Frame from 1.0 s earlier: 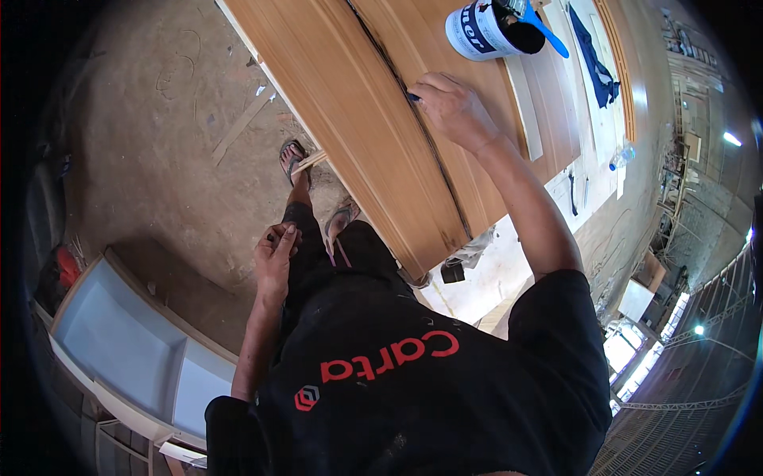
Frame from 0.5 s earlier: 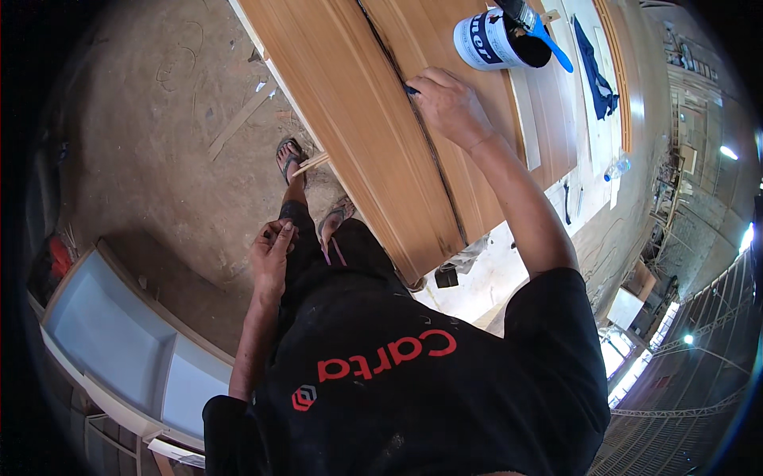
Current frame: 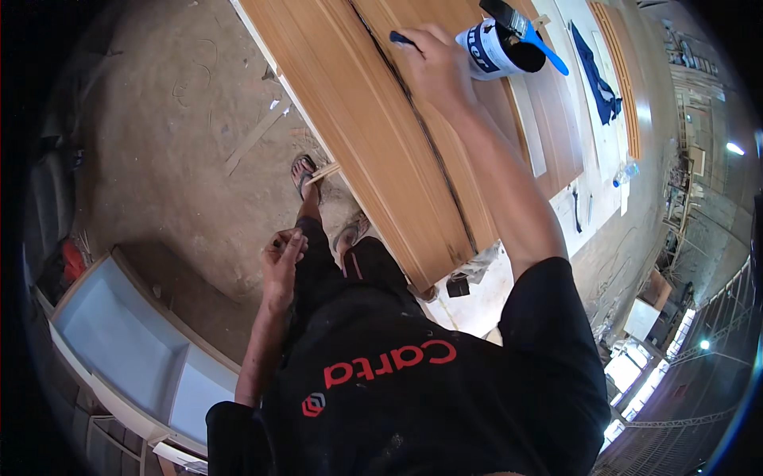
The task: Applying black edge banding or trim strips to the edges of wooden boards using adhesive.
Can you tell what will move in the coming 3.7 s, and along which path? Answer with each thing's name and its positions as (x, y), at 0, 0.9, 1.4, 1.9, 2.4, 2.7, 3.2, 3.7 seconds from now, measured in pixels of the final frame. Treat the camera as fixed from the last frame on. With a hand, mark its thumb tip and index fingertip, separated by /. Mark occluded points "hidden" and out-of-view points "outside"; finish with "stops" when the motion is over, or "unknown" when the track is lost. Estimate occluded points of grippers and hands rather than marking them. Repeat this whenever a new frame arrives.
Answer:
small dark blue cloth: (401, 38) (405, 92) (397, 78) (390, 63) (324, 7) (383, 240) (425, 315) (423, 313)
left hand: (297, 236)/(301, 234) (303, 233)/(305, 232) (303, 233)/(305, 232) (298, 233)/(301, 232) (276, 237)/(280, 234) (336, 249)/(339, 230) (426, 313)/(428, 304) (405, 312)/(402, 311)
right hand: (405, 47)/(400, 33) (416, 97)/(407, 90) (407, 83)/(399, 76) (401, 65)/(390, 60) (337, 25)/(330, 7) (391, 241)/(383, 226) (437, 312)/(439, 308) (441, 310)/(435, 304)

